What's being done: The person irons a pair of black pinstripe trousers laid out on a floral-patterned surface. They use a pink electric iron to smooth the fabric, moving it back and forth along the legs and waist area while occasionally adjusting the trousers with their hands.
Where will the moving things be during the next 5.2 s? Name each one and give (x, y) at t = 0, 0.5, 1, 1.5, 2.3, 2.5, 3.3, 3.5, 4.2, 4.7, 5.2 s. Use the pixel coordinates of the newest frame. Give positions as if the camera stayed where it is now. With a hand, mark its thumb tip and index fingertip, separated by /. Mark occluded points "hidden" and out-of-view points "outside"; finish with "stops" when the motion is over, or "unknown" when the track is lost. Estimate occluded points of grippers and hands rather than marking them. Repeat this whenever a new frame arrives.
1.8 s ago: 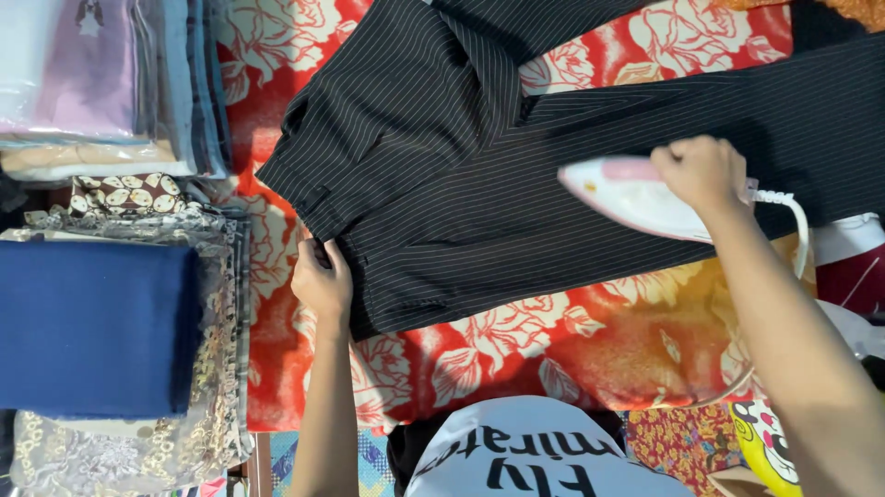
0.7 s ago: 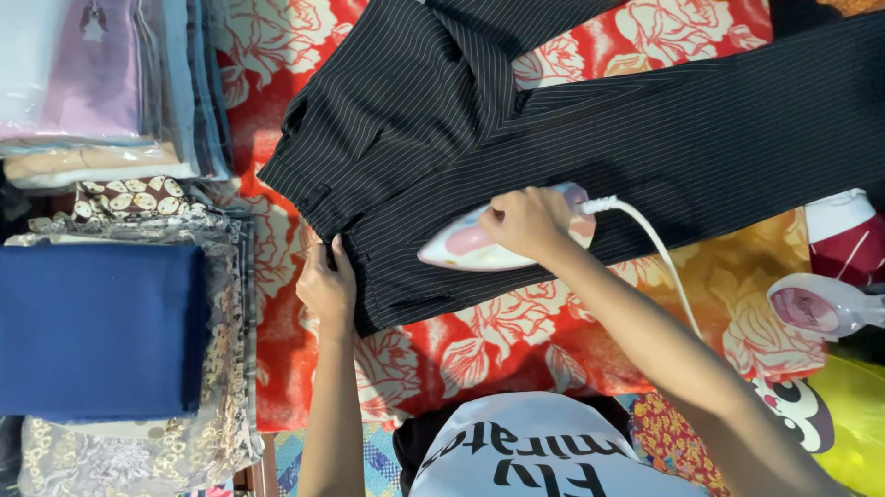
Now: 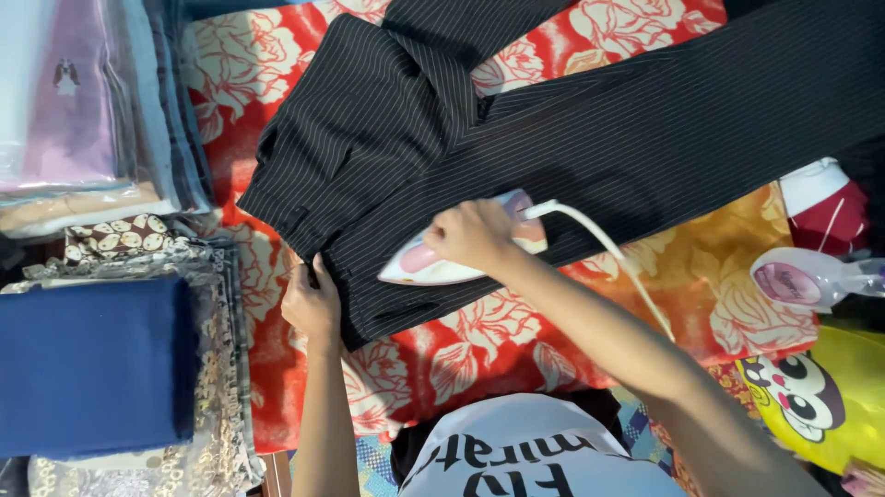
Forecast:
pink and white electric iron: (463, 246) (641, 177) (517, 186) (454, 199) (481, 195) (575, 175) (452, 203) (406, 224) (615, 211) (513, 238) (463, 248)
right hand: (434, 233)/(447, 241) (649, 133)/(657, 137) (500, 160)/(520, 170) (430, 177)/(448, 189) (455, 173)/(467, 180) (567, 142)/(574, 144) (424, 178)/(438, 186) (374, 202)/(391, 212) (611, 192)/(621, 194) (497, 227)/(517, 234) (440, 236)/(461, 243)

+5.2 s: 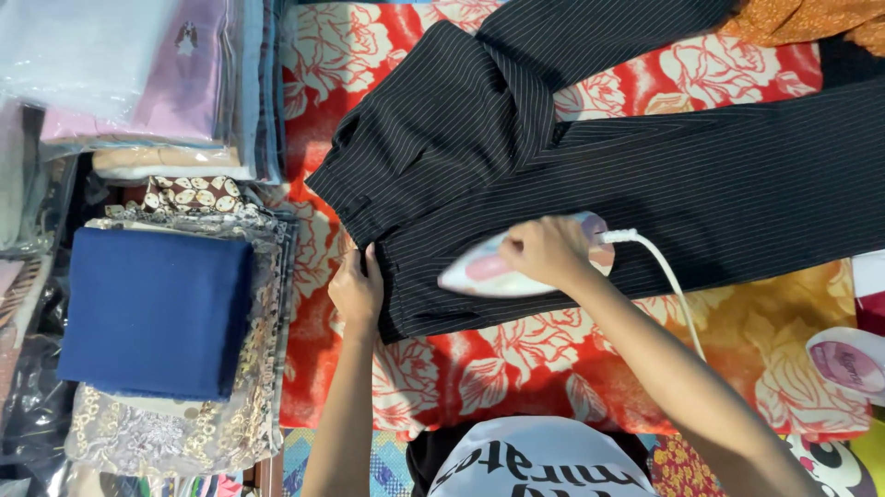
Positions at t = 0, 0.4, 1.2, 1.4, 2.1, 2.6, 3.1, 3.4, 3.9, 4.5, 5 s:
pink and white electric iron: (527, 261) (564, 260) (543, 217) (543, 212) (626, 258) (510, 272) (714, 208) (570, 210) (642, 208) (554, 272) (626, 263)
right hand: (507, 244)/(525, 255) (552, 241)/(568, 252) (523, 196)/(546, 207) (526, 180)/(550, 198) (622, 236)/(634, 239) (485, 258)/(496, 268) (733, 161)/(732, 167) (550, 193)/(556, 194) (638, 176)/(642, 178) (540, 257)/(548, 265) (622, 245)/(626, 244)

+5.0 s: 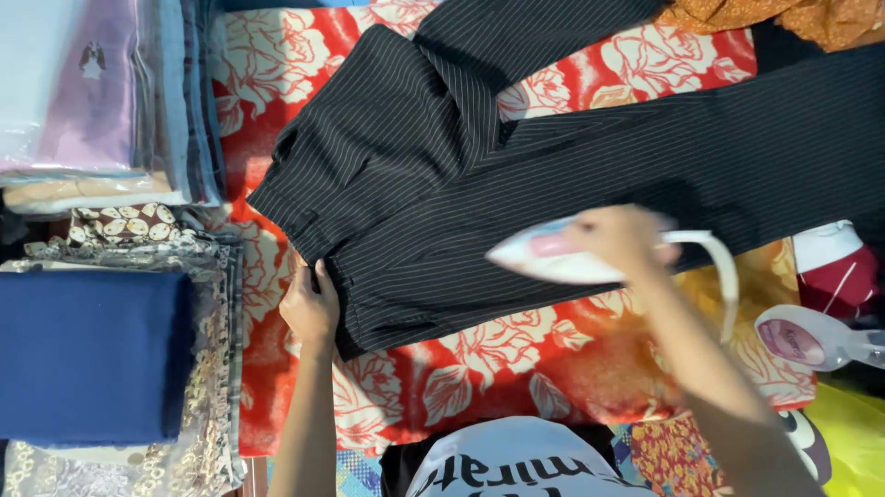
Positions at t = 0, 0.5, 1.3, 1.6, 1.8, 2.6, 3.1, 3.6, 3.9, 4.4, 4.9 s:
pink and white electric iron: (581, 248) (565, 253) (674, 197) (554, 200) (445, 225) (662, 204) (434, 232) (653, 204) (629, 203) (429, 236) (654, 203)
right hand: (574, 232)/(579, 230) (554, 237)/(556, 233) (688, 155)/(699, 162) (549, 177)/(552, 176) (414, 208)/(424, 212) (671, 162)/(681, 164) (402, 210)/(419, 218) (660, 162)/(666, 165) (631, 164)/(638, 162) (399, 211)/(423, 221) (664, 160)/(668, 169)

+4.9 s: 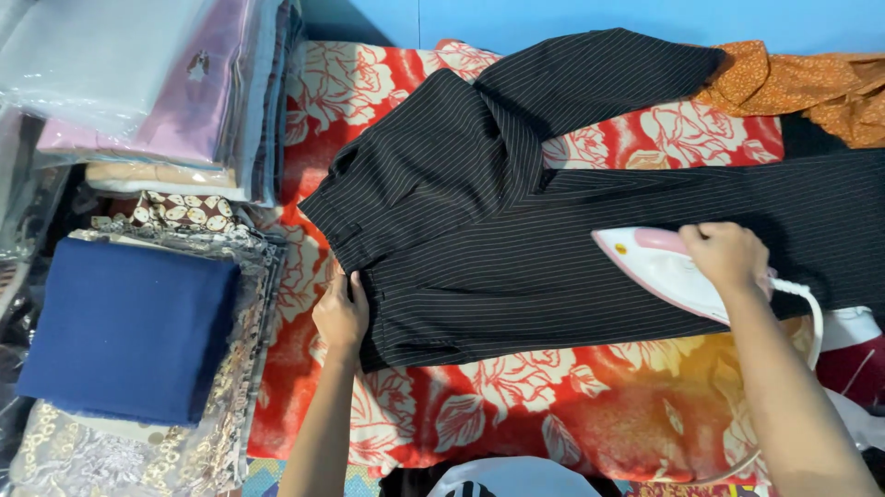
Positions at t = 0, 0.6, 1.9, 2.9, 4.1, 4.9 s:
pink and white electric iron: (678, 268) (510, 262) (501, 258) (584, 300) (492, 274) (640, 313)
right hand: (692, 230)/(694, 238) (494, 230)/(502, 241) (484, 233)/(492, 236) (580, 281)/(584, 278) (469, 256)/(474, 254) (646, 295)/(651, 289)

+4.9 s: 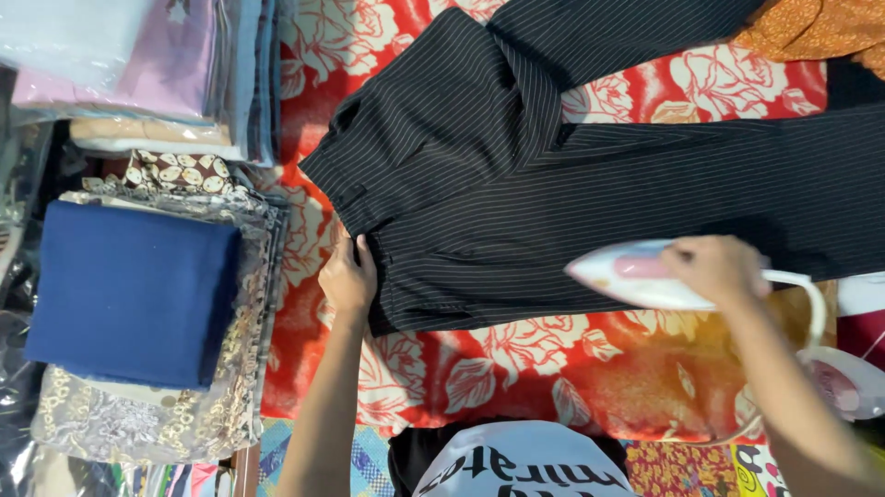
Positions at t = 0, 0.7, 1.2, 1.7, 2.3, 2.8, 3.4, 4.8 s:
pink and white electric iron: (661, 275) (557, 264) (619, 265) (620, 268) (596, 269) (556, 259) (525, 260) (503, 251)
left hand: (359, 240)/(355, 248) (362, 236)/(357, 251) (449, 265)/(448, 254) (452, 262)/(454, 260) (450, 259)/(441, 258) (426, 254)/(411, 250) (405, 246)/(397, 244) (375, 245)/(377, 240)
right hand: (669, 256)/(674, 250) (542, 243)/(567, 257) (617, 234)/(635, 251) (616, 237)/(634, 254) (589, 245)/(606, 258) (546, 230)/(564, 246) (509, 237)/(530, 253) (487, 218)/(506, 239)

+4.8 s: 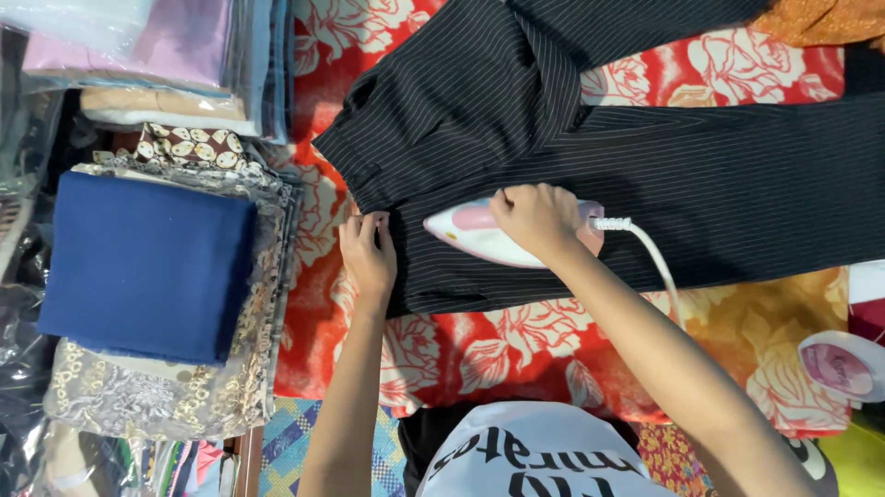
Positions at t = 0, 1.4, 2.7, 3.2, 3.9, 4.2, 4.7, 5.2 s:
pink and white electric iron: (514, 231) (675, 265) (660, 251) (729, 182) (634, 171) (597, 156) (588, 154) (593, 177)
black pinstripe trousers: (575, 168) (582, 181) (552, 190) (534, 180) (525, 177) stops
left hand: (385, 223)/(388, 218) (367, 218)/(357, 209) (541, 180)/(544, 149) (492, 137)/(497, 107) (571, 275)/(547, 220) (568, 273)/(543, 217) (565, 276)/(540, 218) (510, 243)/(467, 199)
right hand: (499, 196)/(518, 219) (681, 227)/(686, 246) (660, 222)/(667, 235) (747, 140)/(754, 169) (629, 141)/(638, 160) (598, 118)/(599, 146) (587, 112)/(593, 133) (587, 139)/(591, 154)

